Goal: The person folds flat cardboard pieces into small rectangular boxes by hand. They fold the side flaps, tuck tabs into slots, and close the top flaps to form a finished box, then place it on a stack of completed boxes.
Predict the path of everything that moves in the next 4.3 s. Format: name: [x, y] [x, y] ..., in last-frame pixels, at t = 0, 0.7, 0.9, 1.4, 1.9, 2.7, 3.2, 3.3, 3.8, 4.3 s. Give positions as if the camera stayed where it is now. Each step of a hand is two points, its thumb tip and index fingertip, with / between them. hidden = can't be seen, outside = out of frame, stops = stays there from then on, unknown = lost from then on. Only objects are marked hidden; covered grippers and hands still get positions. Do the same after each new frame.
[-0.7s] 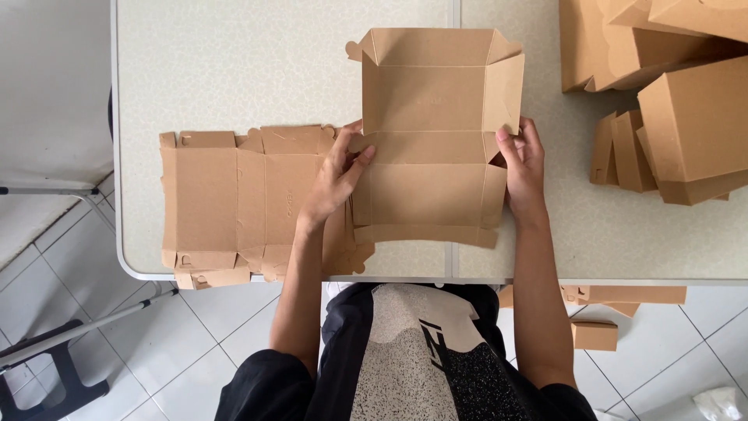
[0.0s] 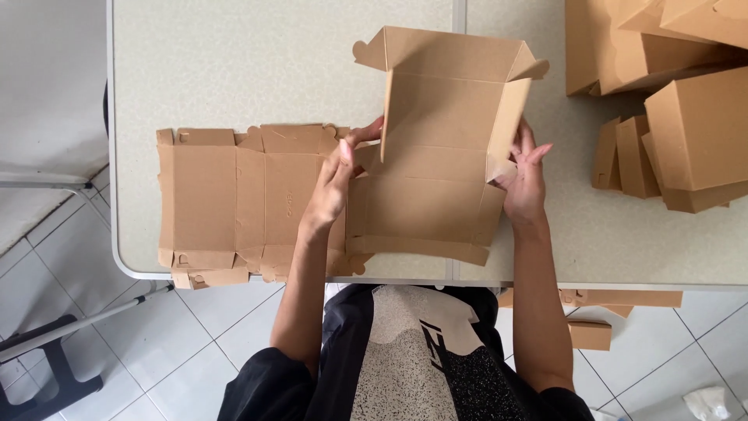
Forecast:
brown cardboard box blank: [437, 150] [429, 186] [431, 190] [427, 193] [442, 191] [438, 146] [420, 167] [424, 160] [440, 136] [444, 124]
left hand: [352, 142]/[379, 119] [377, 156]/[373, 155] [380, 163]/[362, 147] [355, 138]/[360, 125] [392, 153]/[395, 144] [344, 168]/[363, 153] [384, 189]/[387, 193] [382, 181]/[383, 195] [339, 162]/[388, 164] [356, 167]/[393, 190]
right hand: [538, 143]/[515, 108] [496, 156]/[499, 128] [496, 149]/[533, 94] [513, 144]/[511, 109] [516, 110]/[530, 121] [489, 150]/[491, 148] [475, 159]/[480, 133] [506, 154]/[481, 145] [491, 162]/[488, 166] [489, 154]/[485, 156]

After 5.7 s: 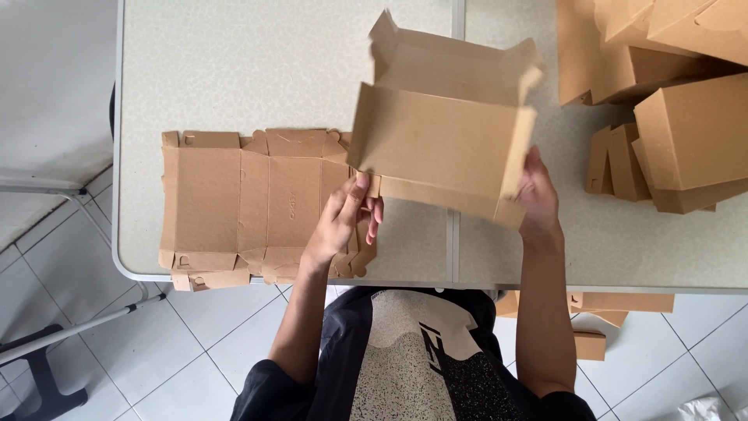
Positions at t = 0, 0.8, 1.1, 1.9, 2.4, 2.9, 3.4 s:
brown cardboard box blank: [446, 108] [425, 104] [420, 111] [418, 115] [419, 114] [435, 116] [438, 112]
left hand: [364, 179]/[376, 207] [418, 228]/[393, 219] [454, 215]/[453, 186] [451, 233]/[449, 201] [452, 203]/[447, 203] [465, 200]/[460, 201] [466, 208]/[468, 202]
right hand: [516, 153]/[493, 157] [476, 173]/[471, 189] [455, 190]/[453, 205] [459, 192]/[471, 194] [468, 191]/[463, 196] [483, 187]/[485, 193] [481, 187]/[500, 203]

